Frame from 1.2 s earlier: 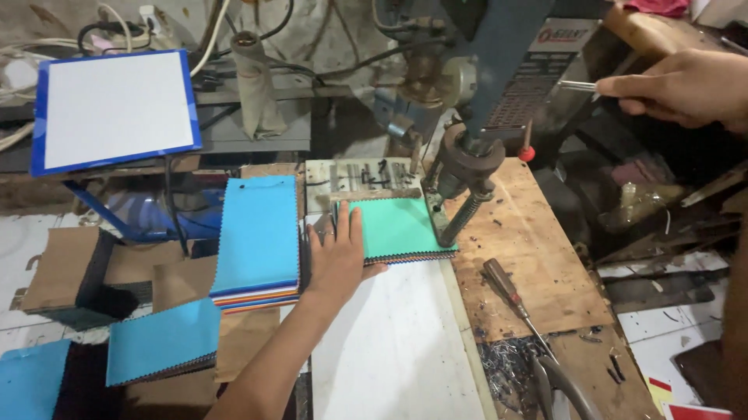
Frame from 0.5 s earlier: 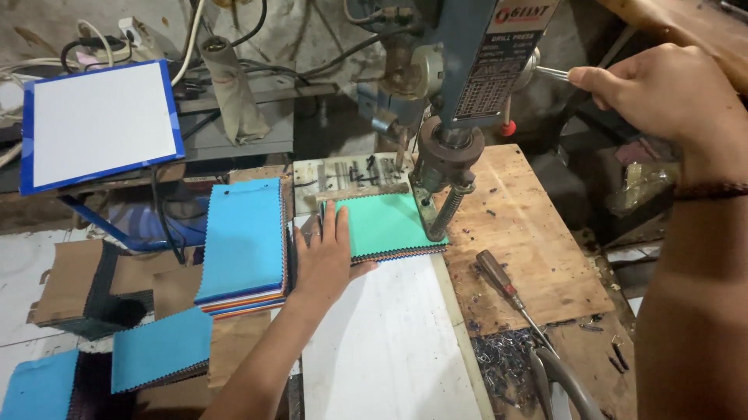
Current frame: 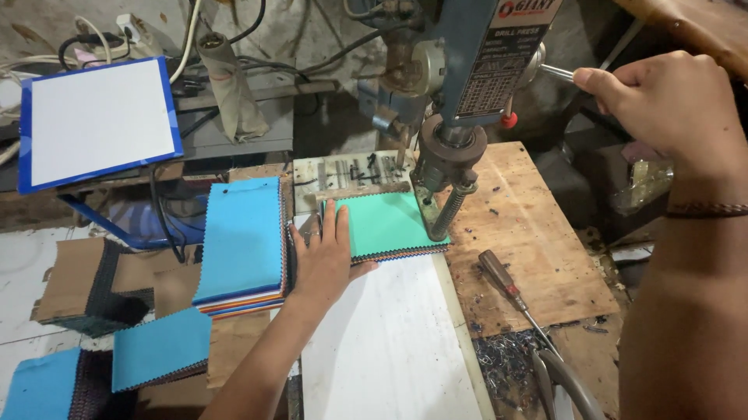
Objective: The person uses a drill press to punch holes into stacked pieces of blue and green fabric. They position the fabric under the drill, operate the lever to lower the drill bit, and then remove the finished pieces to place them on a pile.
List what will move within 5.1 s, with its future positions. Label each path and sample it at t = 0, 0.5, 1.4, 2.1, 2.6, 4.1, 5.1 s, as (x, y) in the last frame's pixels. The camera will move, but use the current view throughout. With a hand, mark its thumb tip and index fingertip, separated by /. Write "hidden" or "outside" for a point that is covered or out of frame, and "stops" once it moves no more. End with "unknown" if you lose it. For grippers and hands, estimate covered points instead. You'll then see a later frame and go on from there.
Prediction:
metal drill press feed lever: (569, 76) (568, 77) (564, 84) (561, 87) (561, 90) (574, 107) (564, 112)
right hand: (578, 67)/(608, 126) (579, 73)/(638, 123) (577, 81)/(640, 124) (572, 84)/(625, 134) (572, 87)/(622, 138) (579, 121)/(576, 116) (551, 109)/(558, 134)

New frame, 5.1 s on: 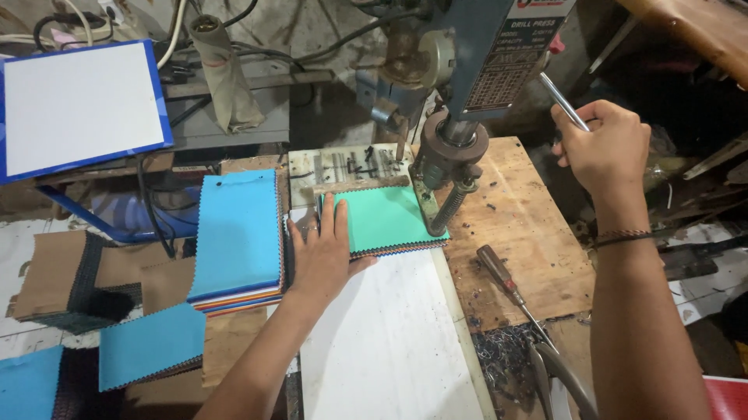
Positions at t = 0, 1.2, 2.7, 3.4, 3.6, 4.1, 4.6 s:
metal drill press feed lever: (569, 110) (561, 114) (556, 119) (551, 118) stops
right hand: (557, 106)/(563, 132) (552, 111)/(550, 145) (541, 115)/(539, 142) (542, 117)/(536, 141) stops

